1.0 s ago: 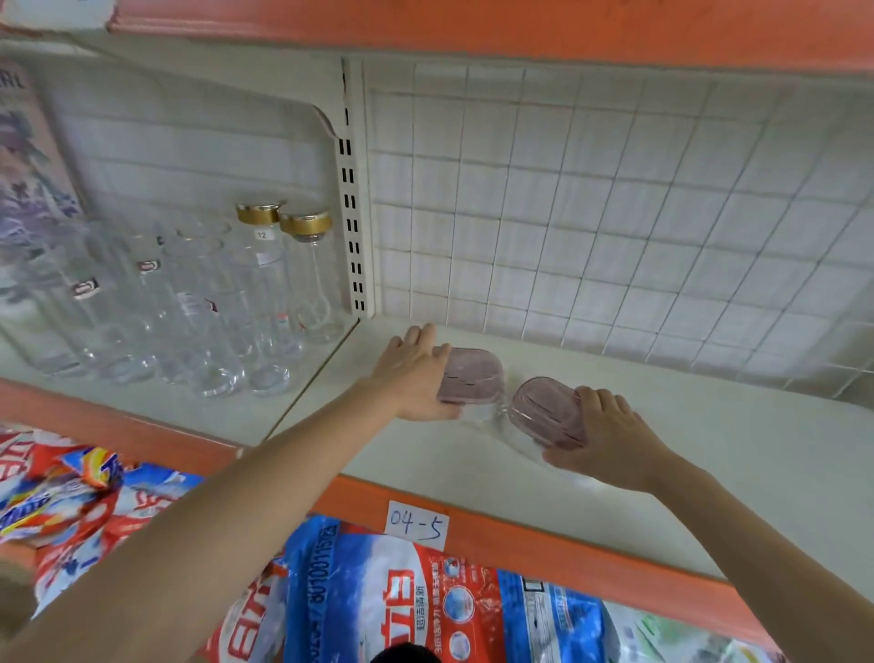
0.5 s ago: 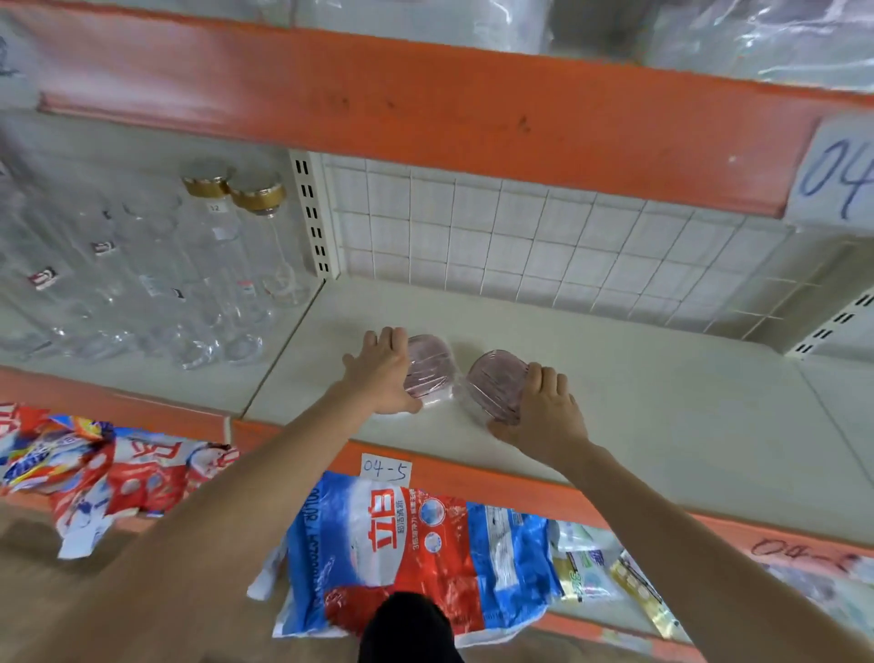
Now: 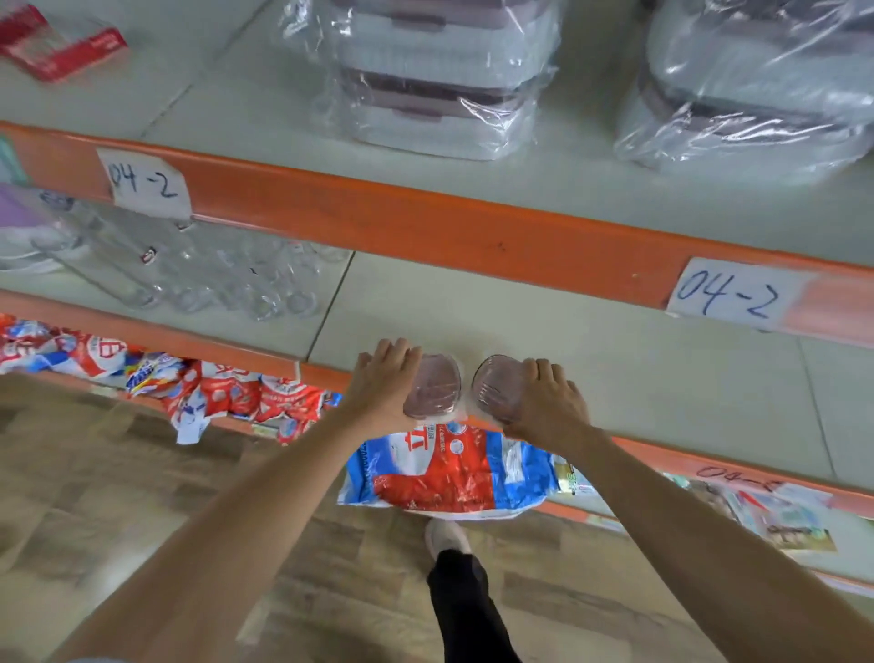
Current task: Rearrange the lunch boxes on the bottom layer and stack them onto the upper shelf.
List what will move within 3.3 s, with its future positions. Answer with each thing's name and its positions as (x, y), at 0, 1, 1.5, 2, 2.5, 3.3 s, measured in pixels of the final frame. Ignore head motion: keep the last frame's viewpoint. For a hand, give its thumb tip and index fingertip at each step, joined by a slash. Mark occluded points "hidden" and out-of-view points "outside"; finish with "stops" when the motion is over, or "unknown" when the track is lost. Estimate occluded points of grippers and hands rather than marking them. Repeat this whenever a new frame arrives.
lunch box with mauve lid: (433, 387) outside hidden outside outside outside
lunch box with mauve lid: (500, 388) (244, 486) outside outside outside outside
left hand: (421, 413)/(420, 346) outside unknown
right hand: (495, 421)/(526, 361) (271, 631)/(252, 368) (352, 139)/outside outside outside outside

